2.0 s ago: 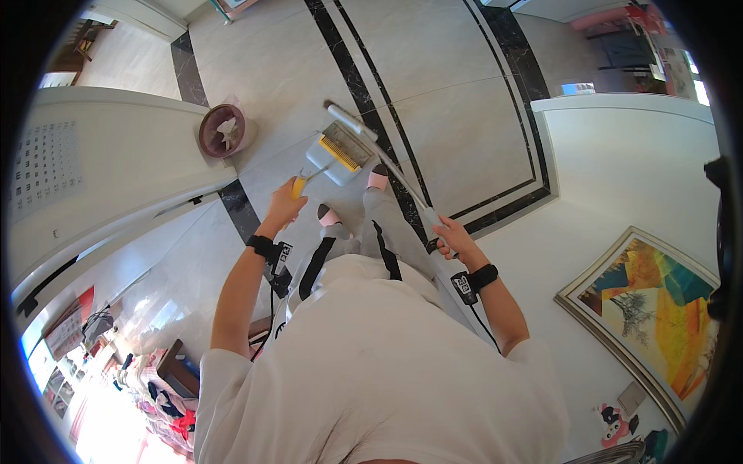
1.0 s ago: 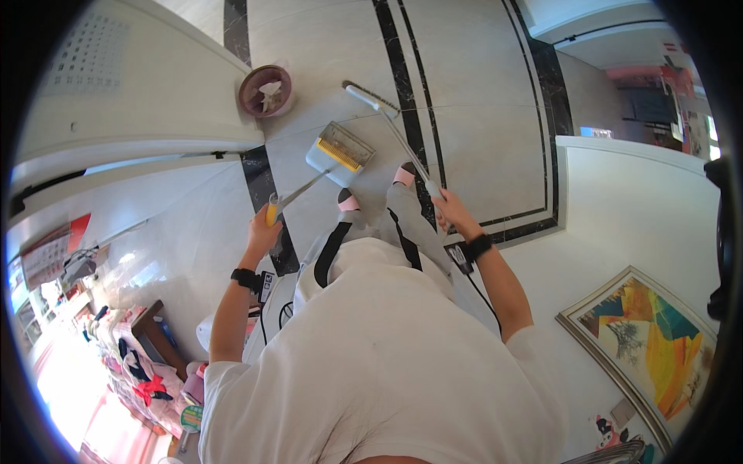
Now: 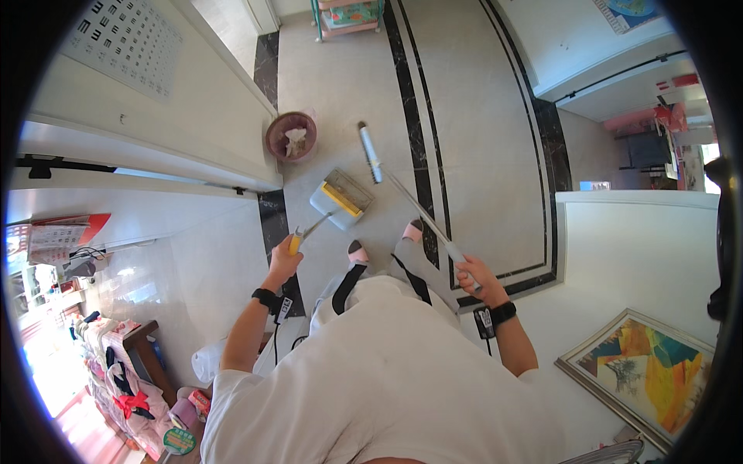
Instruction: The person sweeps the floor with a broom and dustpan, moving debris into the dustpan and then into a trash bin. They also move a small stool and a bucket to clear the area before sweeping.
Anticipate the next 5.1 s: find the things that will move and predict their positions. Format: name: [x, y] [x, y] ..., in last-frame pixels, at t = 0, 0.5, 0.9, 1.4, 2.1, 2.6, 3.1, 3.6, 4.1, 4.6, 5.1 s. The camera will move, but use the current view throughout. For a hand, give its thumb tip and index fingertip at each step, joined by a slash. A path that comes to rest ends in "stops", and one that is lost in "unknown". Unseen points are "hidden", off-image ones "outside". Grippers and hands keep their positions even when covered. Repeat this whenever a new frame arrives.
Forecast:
white and yellow long-handled dustpan: [339, 201] [413, 106] [461, 60] [473, 28] [479, 29] [487, 33] [492, 37] [498, 42] [504, 46] [503, 43] [499, 42]
white broom with metal handle: [390, 176] [482, 88] [510, 61] [497, 36] [497, 42] [492, 48] [488, 47] [490, 50] [464, 63] [514, 68] [533, 83]
left hand: [299, 253]/[297, 235] [364, 158]/[360, 140] [430, 90]/[427, 79] [463, 64]/[464, 55] [467, 65]/[473, 62] [469, 69]/[474, 65] [466, 67]/[474, 62] [466, 64]/[473, 59] [467, 57]/[476, 53] [469, 53]/[477, 50] [475, 17]/[481, 16]
right hand: [458, 263]/[458, 261] [500, 219]/[500, 217] [528, 142]/[530, 148] [511, 82]/[514, 85] [522, 93]/[527, 95] [518, 100]/[521, 106] [516, 105]/[521, 110] [508, 108]/[513, 114] [500, 117]/[503, 124] [543, 132]/[544, 138] [575, 147]/[575, 145]

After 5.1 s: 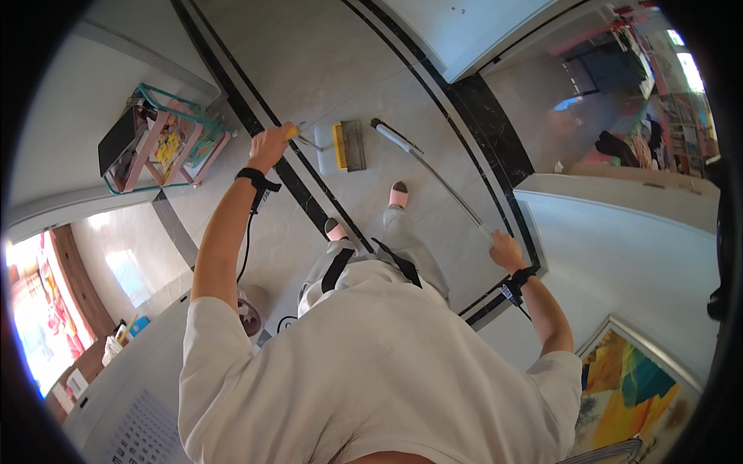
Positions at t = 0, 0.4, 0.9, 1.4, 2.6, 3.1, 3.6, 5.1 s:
white and yellow long-handled dustpan: [337, 146] [354, 133] [354, 129] [359, 128] [366, 126] [381, 54] outside outside
white broom with metal handle: [418, 157] [414, 143] [415, 140] [427, 122] [448, 114] [461, 84] [401, 27] outside
left hand: [284, 140]/[290, 125] [271, 135]/[276, 122] [271, 158]/[274, 146] [268, 153]/[271, 141] [303, 150]/[295, 140] [312, 128]/[306, 128] [251, 60]/[246, 60] outside
right hand: [497, 244]/[497, 237] [511, 200]/[509, 195] [500, 198]/[503, 200] [523, 200]/[526, 197] [502, 206]/[505, 210] [496, 182]/[498, 187] [430, 90]/[433, 95] outside

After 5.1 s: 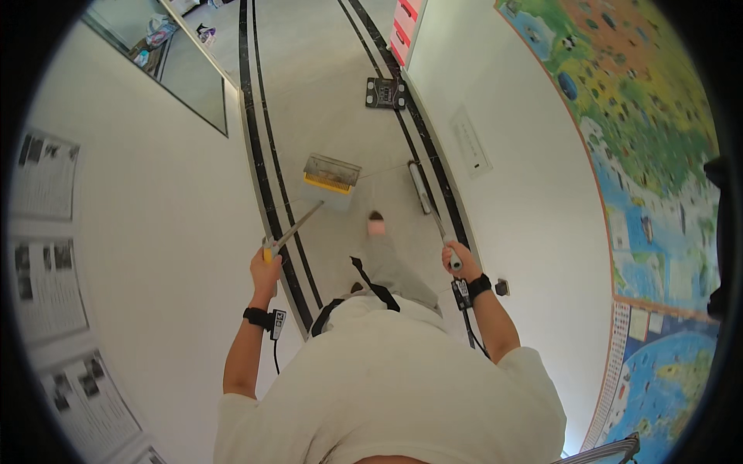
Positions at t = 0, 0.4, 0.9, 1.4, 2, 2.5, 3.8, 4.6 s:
white and yellow long-handled dustpan: [329, 184] [323, 128] [298, 100] [274, 92] [283, 86] [289, 86] [295, 20] outside
white broom with metal handle: [431, 204] [416, 122] [342, 93] [325, 54] [317, 74] [318, 70] [316, 14] outside
left hand: [278, 261]/[276, 248] [266, 187]/[266, 177] [245, 141]/[244, 139] [234, 129]/[234, 126] [245, 110]/[244, 107] [245, 107]/[244, 105] [263, 45]/[259, 47] outside
right hand: [450, 246]/[450, 251] [406, 146]/[406, 148] [342, 114]/[340, 121] [332, 77]/[332, 85] [328, 104]/[326, 110] [338, 103]/[337, 113] [369, 34]/[370, 43] [362, 3]/[362, 4]

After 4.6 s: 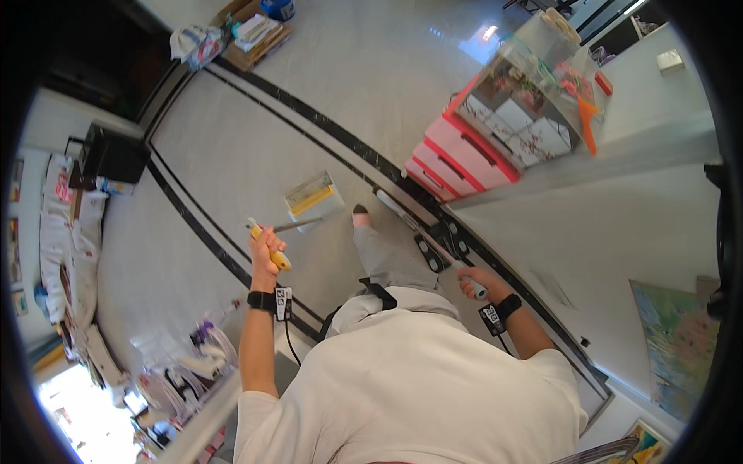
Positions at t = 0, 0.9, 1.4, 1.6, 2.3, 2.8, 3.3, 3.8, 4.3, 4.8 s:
white and yellow long-handled dustpan: [313, 201] outside outside outside [473, 16] [477, 20] [470, 4] outside outside outside
white broom with metal handle: [414, 226] [386, 110] [394, 68] [392, 69] [364, 74] [368, 62] [364, 57] [372, 44] [435, 40] [395, 12]
left hand: [270, 227]/[262, 226] [321, 21]/[321, 17] [325, 4]/[329, 1] outside [389, 4]/[392, 8] [386, 1]/[388, 2] outside outside outside outside
right hand: [458, 270]/[464, 277] [380, 156]/[378, 162] [373, 99]/[371, 104] [365, 94]/[363, 99] [321, 87]/[315, 90] [322, 76]/[317, 80] [324, 72]/[320, 75] [341, 59]/[336, 61] [416, 49]/[407, 50] [378, 27]/[371, 28]

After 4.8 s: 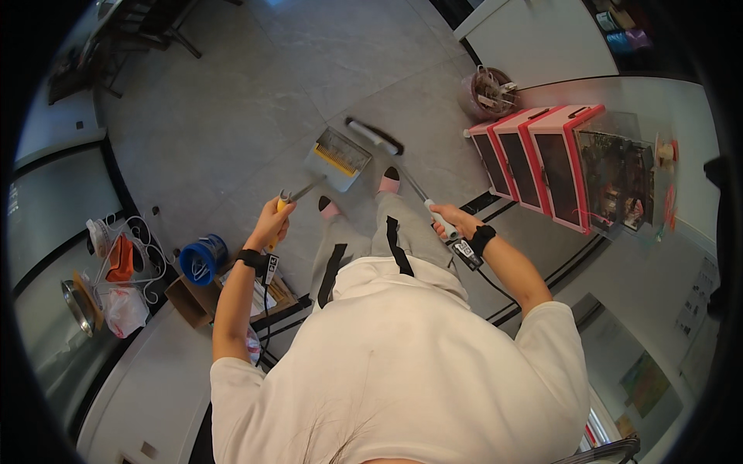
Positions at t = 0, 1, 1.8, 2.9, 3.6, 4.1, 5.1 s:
white and yellow long-handled dustpan: [336, 161] [276, 125] [296, 32] outside outside outside outside
white broom with metal handle: [387, 148] [416, 87] [367, 4] outside outside outside outside
left hand: [294, 204]/[290, 210] [242, 163]/[239, 171] [241, 62]/[238, 73] outside/[221, 5] outside outside outside
right hand: [433, 204]/[436, 217] [434, 131]/[434, 142] [384, 56]/[384, 65] outside outside outside outside

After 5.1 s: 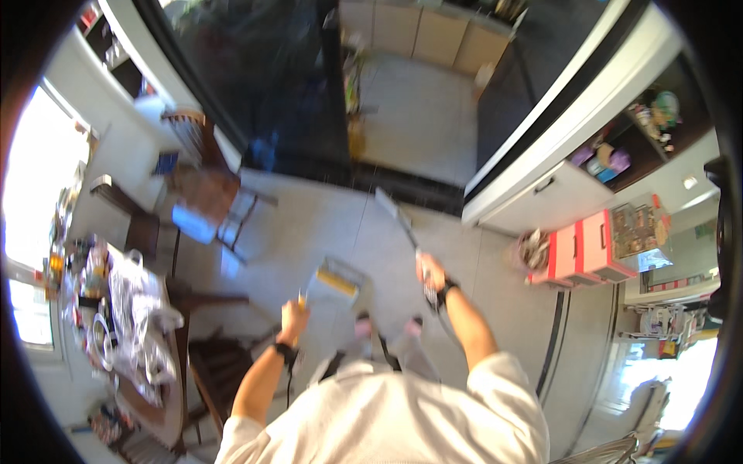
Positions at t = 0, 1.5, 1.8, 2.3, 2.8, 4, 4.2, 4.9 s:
white and yellow long-handled dustpan: [336, 283] [436, 285] [542, 284] [582, 262] [583, 248] [577, 255] [573, 264] [516, 275]
white broom with metal handle: [403, 223] [468, 333] [497, 359] [494, 359] [493, 351] [477, 366] [475, 363] [536, 343]
left hand: [307, 310]/[302, 312] [384, 278]/[382, 276] [438, 255]/[439, 250] [464, 249]/[454, 249] [464, 257]/[456, 258] [462, 263]/[454, 263] [453, 252]/[442, 251] [453, 249]/[457, 243]
right hand: [422, 254]/[420, 269] [461, 388]/[457, 391] [474, 399]/[469, 401] [469, 412]/[463, 416] [463, 412]/[456, 417] [439, 423]/[432, 426] [440, 420]/[434, 423] [516, 391]/[513, 394]

